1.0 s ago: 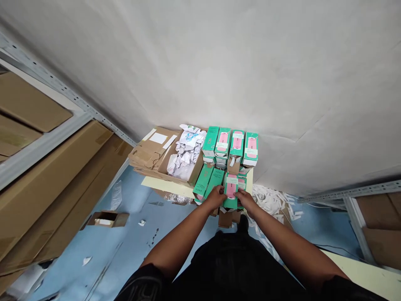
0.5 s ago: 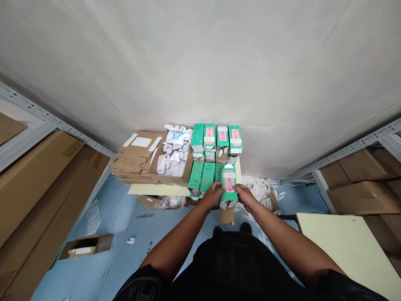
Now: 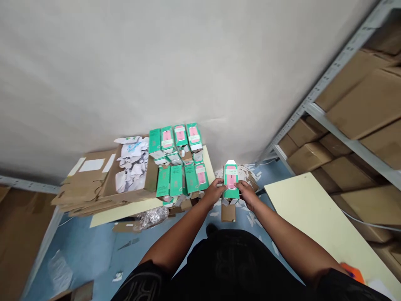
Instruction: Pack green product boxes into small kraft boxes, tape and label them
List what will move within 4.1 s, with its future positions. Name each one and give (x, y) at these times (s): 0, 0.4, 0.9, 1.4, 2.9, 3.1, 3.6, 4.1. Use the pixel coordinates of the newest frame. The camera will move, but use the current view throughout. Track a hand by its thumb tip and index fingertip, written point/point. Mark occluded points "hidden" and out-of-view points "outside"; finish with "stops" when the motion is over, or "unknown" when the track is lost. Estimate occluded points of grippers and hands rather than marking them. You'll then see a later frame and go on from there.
green product box with pink picture: (231, 182) (293, 200) (328, 216) (326, 205) (324, 198) (323, 198) (318, 198) (324, 202)
left hand: (227, 187)/(226, 183) (294, 197)/(289, 197) (337, 200)/(329, 211) (332, 213)/(330, 198) (323, 198)/(326, 193) (325, 194)/(326, 193) (312, 190)/(321, 190) (317, 192)/(324, 193)
right hand: (234, 184)/(235, 185) (297, 199)/(294, 202) (331, 218)/(320, 221) (322, 213)/(325, 215) (317, 197)/(324, 203) (319, 197)/(323, 203) (318, 200)/(320, 206) (326, 210)/(323, 209)

